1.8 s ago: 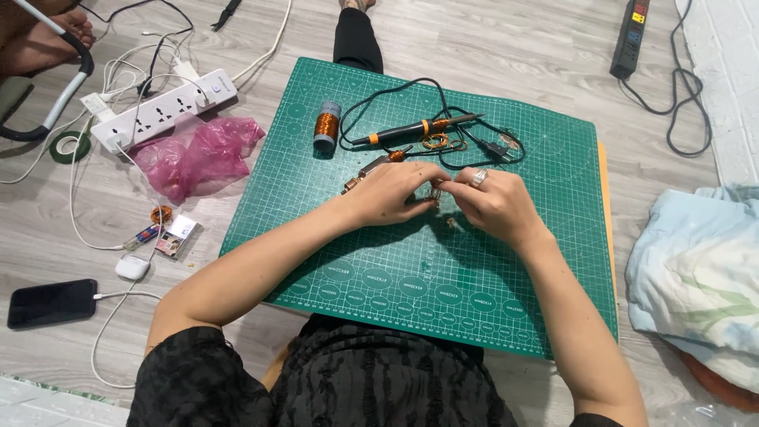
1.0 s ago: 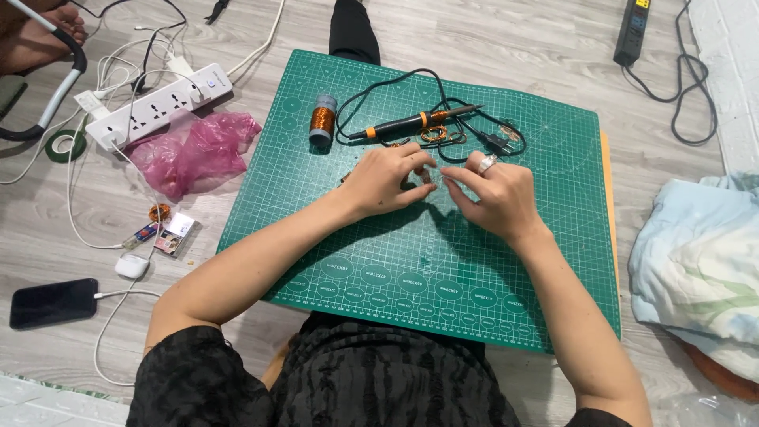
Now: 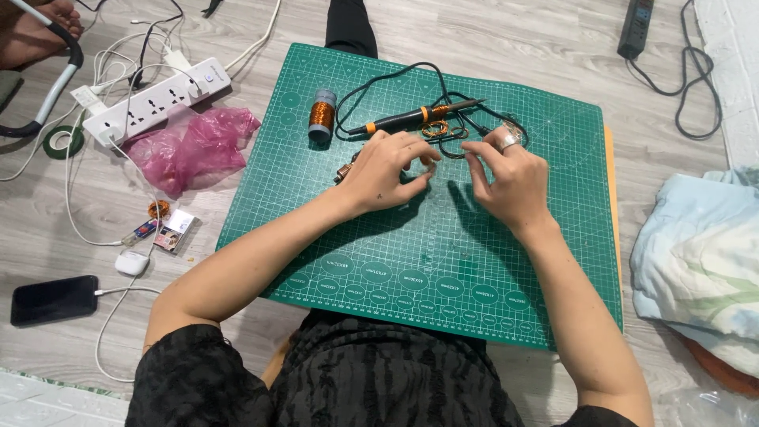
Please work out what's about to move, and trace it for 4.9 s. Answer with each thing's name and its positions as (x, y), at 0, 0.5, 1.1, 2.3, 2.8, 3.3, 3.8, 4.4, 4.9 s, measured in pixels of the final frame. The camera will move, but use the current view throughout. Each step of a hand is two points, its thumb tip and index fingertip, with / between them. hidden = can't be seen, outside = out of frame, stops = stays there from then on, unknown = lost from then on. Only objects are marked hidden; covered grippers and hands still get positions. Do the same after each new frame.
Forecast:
small copper wire coil ring: (427, 160) (424, 161) (419, 167) (411, 165) (423, 176) (422, 166) (419, 164) stops
left hand: (430, 176)/(433, 165) (438, 168)/(432, 164) (431, 177)/(428, 168) (424, 174)/(416, 169) (433, 180)/(415, 182) (426, 180)/(446, 150) (434, 169)/(445, 158) stops
right hand: (472, 149)/(465, 148) (441, 177)/(449, 137) (493, 156)/(479, 156) (548, 135)/(538, 151) (454, 178)/(448, 148) (480, 148)/(474, 144) (481, 145)/(479, 145) (470, 154)/(469, 156) (469, 160)/(463, 165)

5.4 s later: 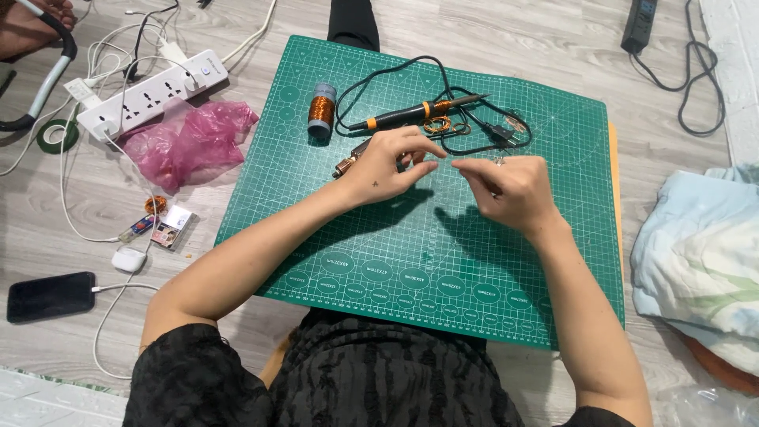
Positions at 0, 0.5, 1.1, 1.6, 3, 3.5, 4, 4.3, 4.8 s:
small copper wire coil ring: (406, 161) hidden hidden (404, 166) hidden (422, 176) (420, 183) stops
left hand: (434, 162)/(442, 157) (426, 149)/(428, 151) (427, 141)/(429, 142) (426, 140)/(439, 135) (430, 146)/(434, 143) (432, 146)/(435, 149) (436, 154)/(437, 155) stops
right hand: (467, 162)/(457, 165) (490, 152)/(491, 154) (472, 178)/(450, 180) (486, 174)/(458, 173) (517, 141)/(491, 131) (499, 138)/(489, 138) (489, 150)/(480, 146) (488, 154)/(474, 154) (512, 139)/(486, 139)

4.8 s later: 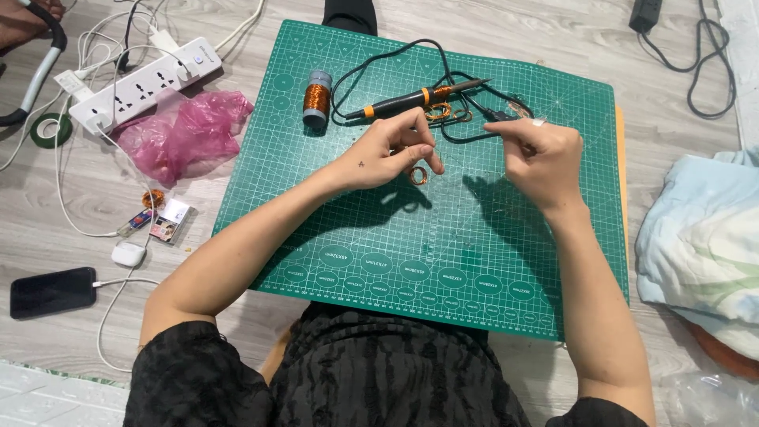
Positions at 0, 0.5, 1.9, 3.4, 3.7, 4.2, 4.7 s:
small copper wire coil ring: (417, 174) (417, 169) (426, 157) (433, 134) (440, 135) (448, 132) (435, 156)
left hand: (430, 145)/(434, 147) (430, 141)/(433, 143) (420, 119)/(443, 116) (401, 97)/(424, 93) (403, 97)/(426, 95) (409, 101)/(432, 103) (416, 108)/(440, 119)
right hand: (512, 127)/(485, 127) (505, 127)/(486, 123) (527, 128)/(491, 118) (447, 177)/(423, 155) (472, 161)/(441, 147) (467, 168)/(437, 155) (473, 161)/(440, 144)

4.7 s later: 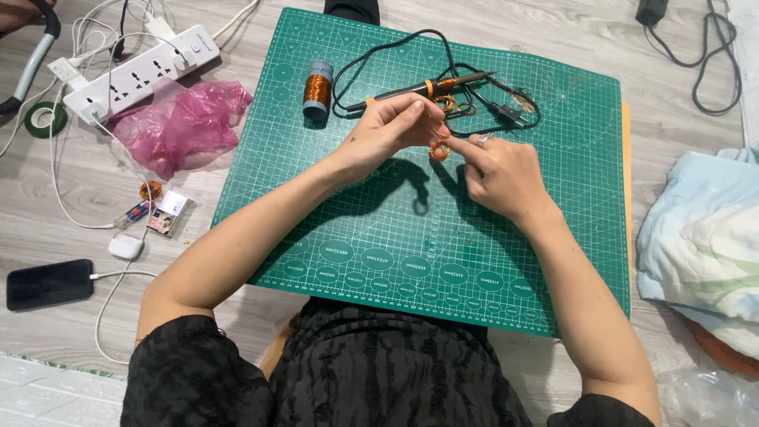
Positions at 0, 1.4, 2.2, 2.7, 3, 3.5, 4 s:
small copper wire coil ring: (439, 151) (405, 162) (403, 169) stops
left hand: (420, 101)/(444, 113) (429, 116)/(451, 125) (437, 129)/(453, 135) (443, 142)/(449, 144) (440, 134)/(449, 142) (432, 152)/(449, 148) (436, 149)/(445, 143)
right hand: (477, 155)/(444, 138) (509, 125)/(505, 74) (535, 122)/(525, 72) (520, 129)/(495, 111) (518, 128)/(493, 116) (528, 121)/(500, 110) (530, 120)/(501, 111)

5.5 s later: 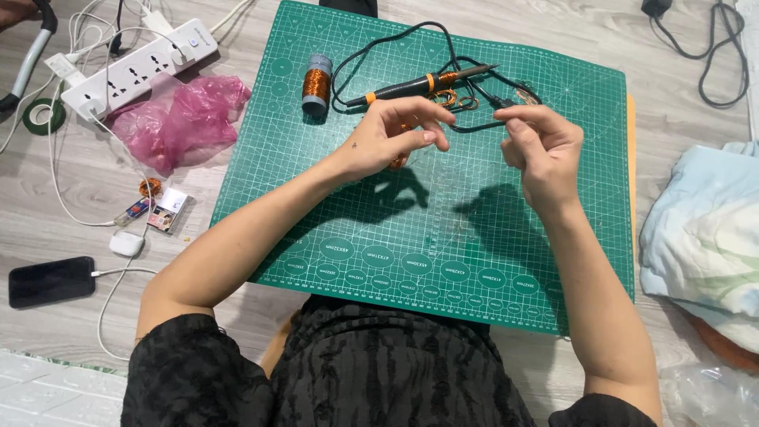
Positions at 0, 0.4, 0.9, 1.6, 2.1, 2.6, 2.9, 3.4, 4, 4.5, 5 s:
small copper wire coil ring: (398, 160) (398, 162) (408, 164) (405, 153) (414, 162) (427, 178) (446, 175) (440, 169) stops
left hand: (433, 132)/(451, 122) (438, 136)/(450, 125) (441, 134)/(450, 132) (437, 120)/(438, 119) (436, 127)/(438, 132) (439, 139)/(448, 140) (435, 161)/(452, 150) (440, 169)/(441, 156) (435, 165)/(438, 161) (440, 161)/(437, 164) (441, 162)/(439, 164)
right hand: (514, 122)/(498, 112) (512, 120)/(498, 110) (491, 144)/(477, 141) (506, 148)/(492, 157) (527, 119)/(518, 127) (521, 119)/(510, 126) (526, 114)/(513, 118) (503, 126)/(491, 131) (479, 138)/(471, 140) (455, 153)/(459, 136) (459, 144)/(459, 140)

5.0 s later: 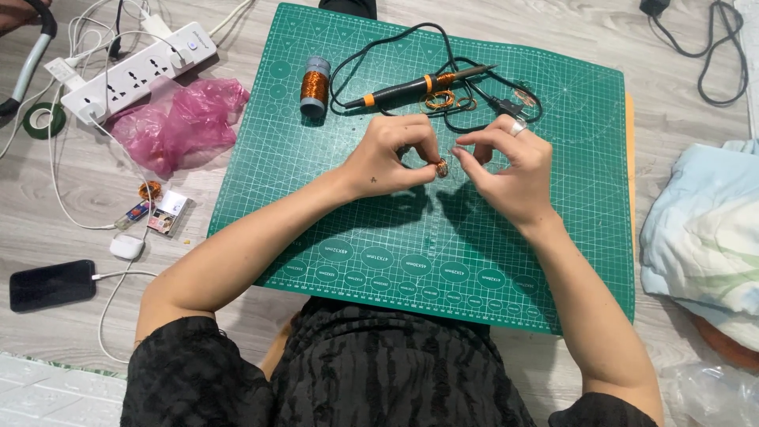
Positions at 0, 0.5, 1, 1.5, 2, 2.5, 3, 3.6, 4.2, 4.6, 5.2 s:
small copper wire coil ring: (441, 168) (443, 160) (433, 144) (426, 122) (419, 108) (401, 91) (400, 104) (398, 113) (404, 124) (415, 112) (425, 116)
left hand: (440, 162)/(439, 165) (441, 156)/(443, 136) (432, 136)/(439, 126) (422, 125)/(438, 117) (418, 104)/(425, 104) (407, 89)/(408, 84) (391, 99)/(417, 95) (421, 116)/(426, 92) (407, 122)/(425, 98) (422, 129)/(430, 101) (411, 110)/(430, 98)
right hand: (458, 145)/(458, 140) (454, 144)/(451, 143) (444, 165)/(435, 168) (455, 160)/(443, 138) (451, 166)/(432, 155) (464, 178)/(439, 167) (508, 126)/(493, 115) (520, 123)/(504, 110) (539, 109)/(526, 96) (543, 108)/(532, 95) (552, 107)/(541, 91)

